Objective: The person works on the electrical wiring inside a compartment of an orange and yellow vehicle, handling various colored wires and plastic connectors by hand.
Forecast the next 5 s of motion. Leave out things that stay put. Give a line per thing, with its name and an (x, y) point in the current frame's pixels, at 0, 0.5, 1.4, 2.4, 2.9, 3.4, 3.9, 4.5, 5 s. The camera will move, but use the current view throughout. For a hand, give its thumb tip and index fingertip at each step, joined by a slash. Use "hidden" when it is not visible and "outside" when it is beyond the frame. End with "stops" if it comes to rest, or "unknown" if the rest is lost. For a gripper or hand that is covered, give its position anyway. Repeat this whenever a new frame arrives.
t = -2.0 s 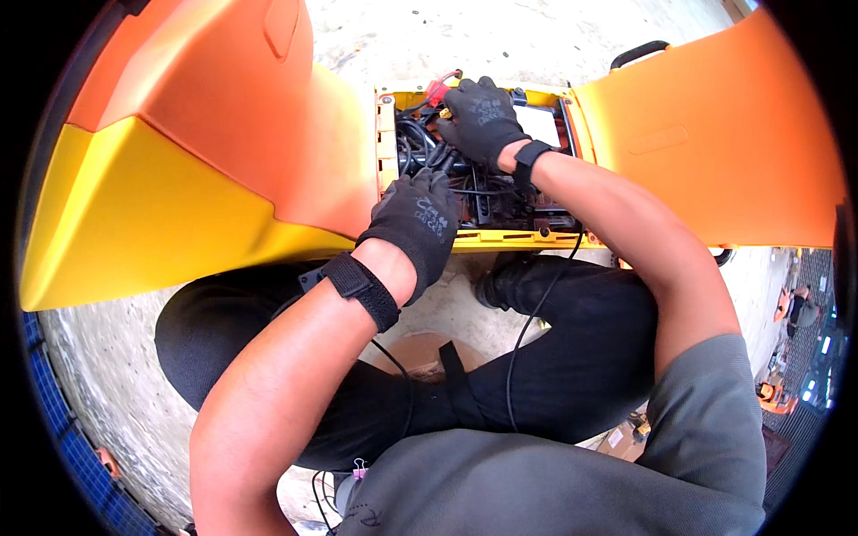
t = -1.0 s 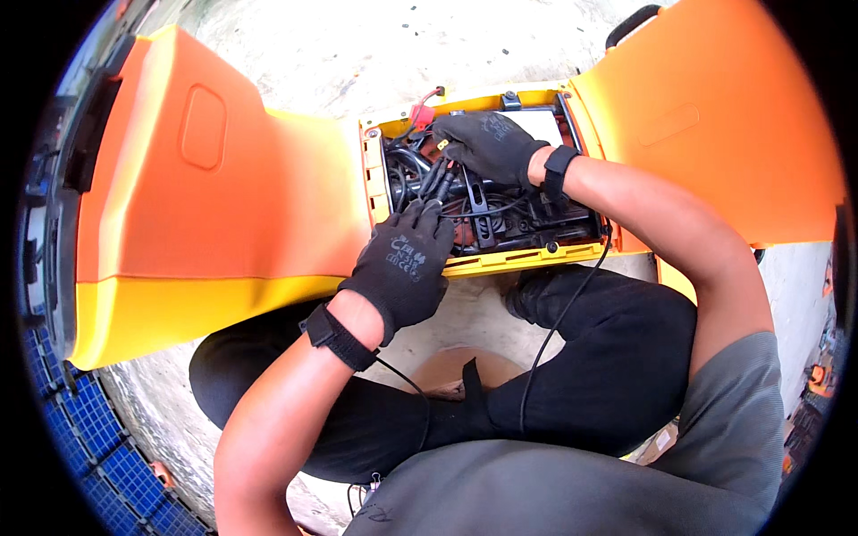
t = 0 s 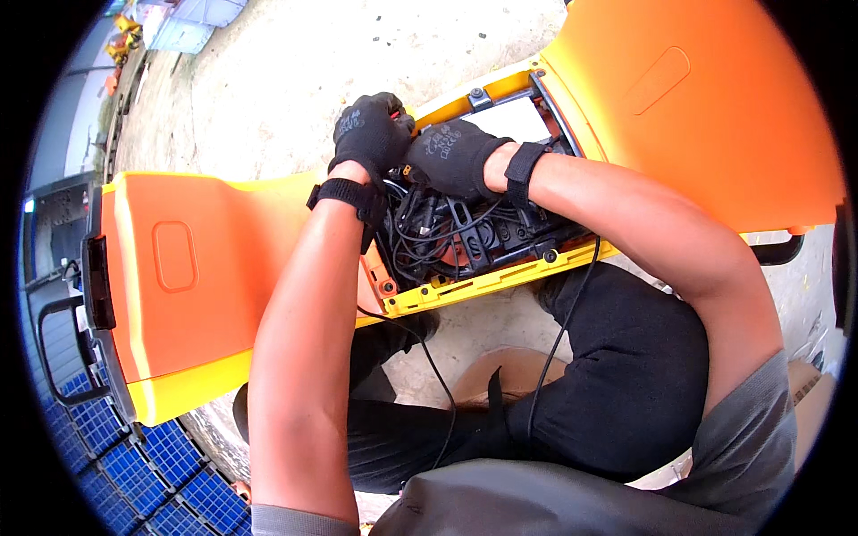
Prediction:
red lead with fuse holder and yellow plug: (398, 117) (380, 152) (374, 192) (386, 139) (367, 136) (365, 130) (387, 151) (414, 175) (369, 126)
yellow connector on black cable: (408, 170) (411, 166) (411, 166) (405, 160) (405, 158) (404, 160) (404, 160) (428, 180) (403, 159)
left hand: (408, 121)/(395, 114) (377, 160)/(385, 152) (366, 200)/(381, 184) (379, 145)/(382, 139) (361, 142)/(368, 142) (367, 140)/(373, 134) (382, 162)/(391, 152) (400, 186)/(408, 166) (363, 130)/(363, 128)
right hand: (421, 176)/(412, 167) (421, 170)/(411, 157) (422, 165)/(407, 158) (415, 162)/(403, 149) (414, 161)/(404, 145) (414, 162)/(407, 146) (412, 165)/(405, 150) (412, 166)/(406, 153) (413, 162)/(404, 146)

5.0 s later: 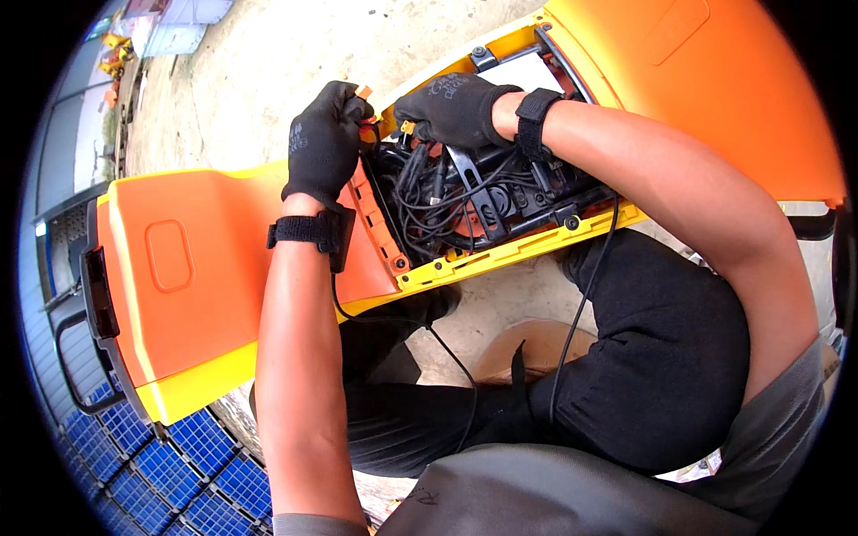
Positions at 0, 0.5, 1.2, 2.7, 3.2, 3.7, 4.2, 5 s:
red lead with fuse holder and yellow plug: (366, 96) (374, 114) (377, 109) (394, 136) (396, 139) (398, 140) (399, 137) (408, 137)
left hand: (361, 102)/(361, 100) (365, 128)/(366, 115) (371, 118)/(376, 113) (387, 139)/(388, 145) (390, 143)/(388, 150) (393, 142)/(393, 146) (395, 139)/(394, 144) (395, 137)/(393, 136)
right hand: (418, 130)/(407, 115) (416, 131)/(409, 116) (413, 133)/(402, 120) (414, 134)/(418, 124) (414, 133)/(415, 126) (418, 134)/(421, 128) (420, 142)/(418, 123) (427, 133)/(415, 114)

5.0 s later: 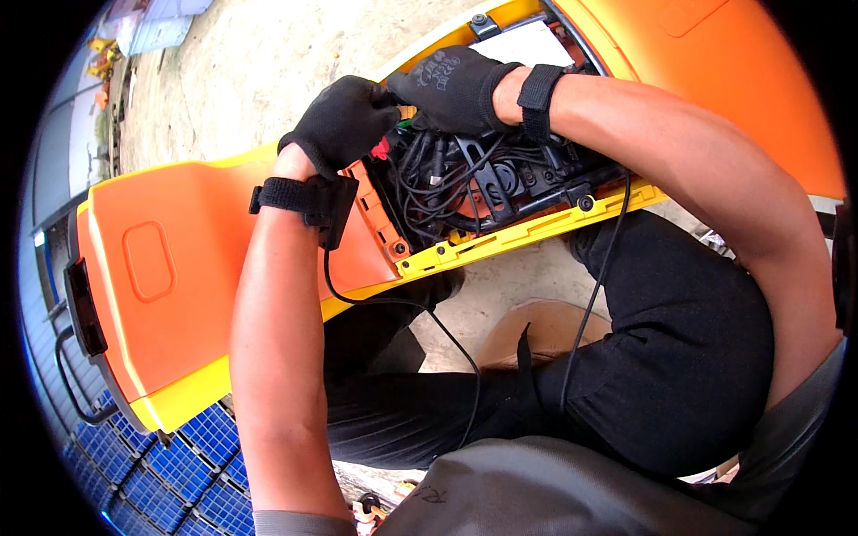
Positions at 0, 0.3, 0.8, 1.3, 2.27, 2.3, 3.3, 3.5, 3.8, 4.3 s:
red lead with fuse holder and yellow plug: (404, 113) (406, 113) (418, 120) (400, 113) (393, 149) (390, 149) (386, 88) (384, 94) (384, 101) (397, 90)
left hand: (389, 113)/(388, 112) (396, 115)/(392, 110) (408, 116)/(402, 110) (391, 114)/(384, 116) (400, 120)/(395, 120) (398, 125)/(395, 122) (386, 100)/(365, 95) (389, 108)/(371, 91) (384, 129)/(384, 102) (390, 105)/(380, 95)
right hand: (424, 108)/(411, 89) (423, 108)/(407, 89) (427, 113)/(413, 102) (426, 106)/(429, 100) (428, 106)/(428, 98) (428, 106)/(427, 98) (413, 92)/(404, 79) (415, 94)/(403, 80) (417, 93)/(406, 75) (417, 96)/(409, 74)

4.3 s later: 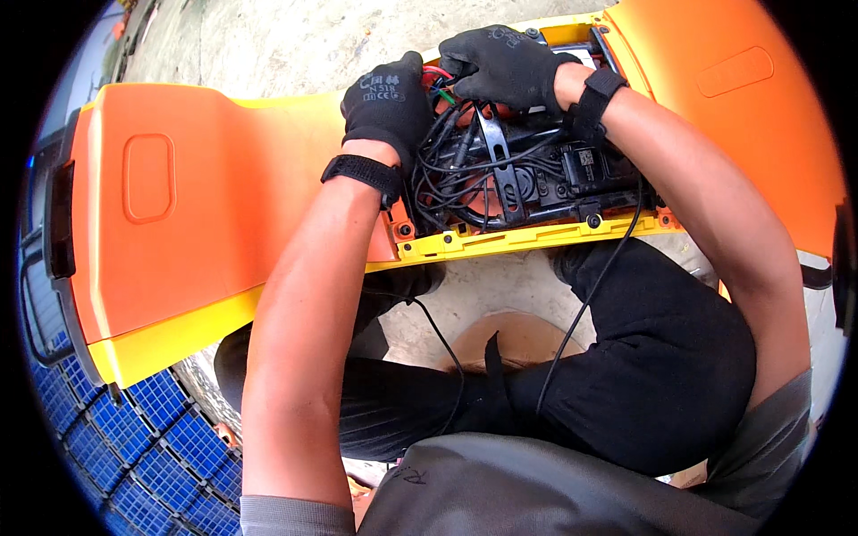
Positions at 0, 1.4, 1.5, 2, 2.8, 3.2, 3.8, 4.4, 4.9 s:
red lead with fuse holder and yellow plug: (433, 76) (433, 98) (433, 98) (430, 103) (433, 99) (410, 86) (414, 101) (425, 126) (417, 94)
wire with long green connector: (445, 95) (445, 95) (445, 95) (445, 95) (445, 95) (445, 95) (445, 95) (435, 108) (385, 66)
left hand: (422, 90)/(414, 77) (434, 93)/(424, 85) (440, 92)/(429, 83) (424, 101)/(418, 99) (430, 98)/(426, 81) (412, 97)/(408, 82) (406, 107)/(419, 99) (432, 100)/(421, 98) (401, 76)/(405, 80)
right hand: (453, 88)/(449, 65) (455, 78)/(449, 68) (457, 78)/(453, 68) (465, 85)/(467, 80) (448, 79)/(445, 65) (442, 70)/(440, 64) (459, 97)/(451, 85) (468, 112)/(463, 103) (446, 74)/(440, 59)

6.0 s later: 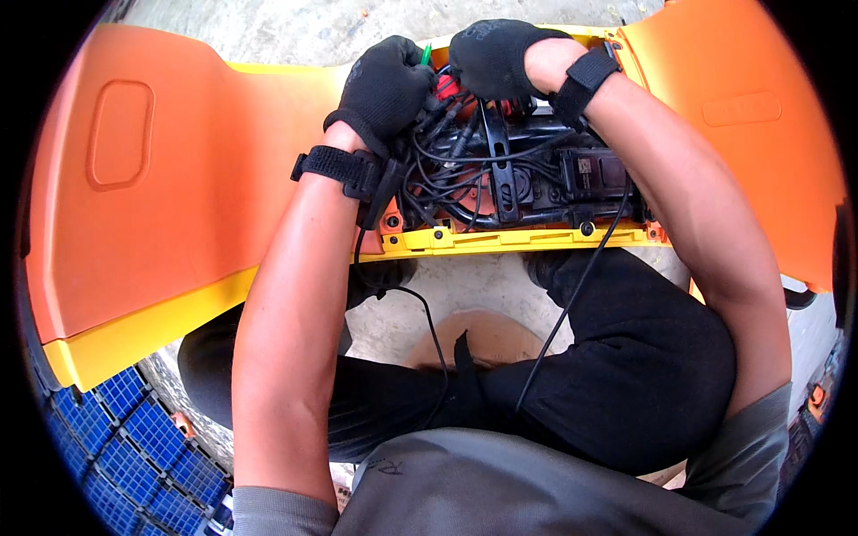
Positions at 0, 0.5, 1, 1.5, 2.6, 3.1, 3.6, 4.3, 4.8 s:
wire with long green connector: (426, 55) (421, 57) (419, 55) (407, 50) (429, 87) (442, 78) (451, 85) stops
left hand: (422, 69)/(416, 63) (422, 71)/(416, 68) (420, 68)/(421, 68) (418, 65)/(418, 61) (437, 103)/(424, 107) (441, 91)/(436, 90) (442, 96)/(440, 93) (445, 101)/(442, 99) (455, 103)/(456, 90)
right hand: (473, 73)/(478, 68) (470, 93)/(463, 87) (478, 115)/(461, 114) (468, 67)/(453, 58) (469, 70)/(469, 66) (497, 57)/(506, 54) (494, 97)/(497, 77) (477, 96)/(491, 78) (483, 83)/(488, 69)

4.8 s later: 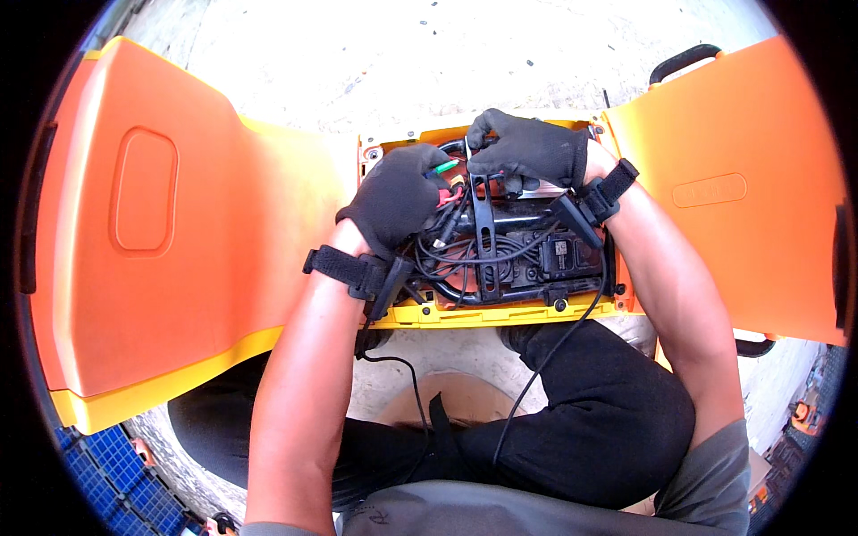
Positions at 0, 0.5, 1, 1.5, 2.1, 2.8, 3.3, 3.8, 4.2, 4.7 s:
wire with long green connector: (444, 167) (450, 171) (459, 171) (456, 165) (453, 157) (432, 131) (393, 137) (427, 134) (426, 125) (423, 138)
left hand: (446, 184)/(447, 169) (447, 189)/(451, 173) (445, 186)/(437, 176) (450, 175)/(444, 170) (446, 170)/(437, 153) (439, 149)/(430, 140) (416, 152)/(414, 153) (429, 160)/(412, 149) (432, 155)/(418, 151) (430, 163)/(414, 167)
right hand: (473, 167)/(478, 150) (471, 154)/(472, 151) (469, 159)/(469, 150) (471, 158)/(464, 146) (493, 138)/(483, 135) (448, 157)/(438, 144) (449, 137)/(442, 128) (455, 140)/(453, 140) (460, 138)/(457, 136) (451, 155)/(447, 149)

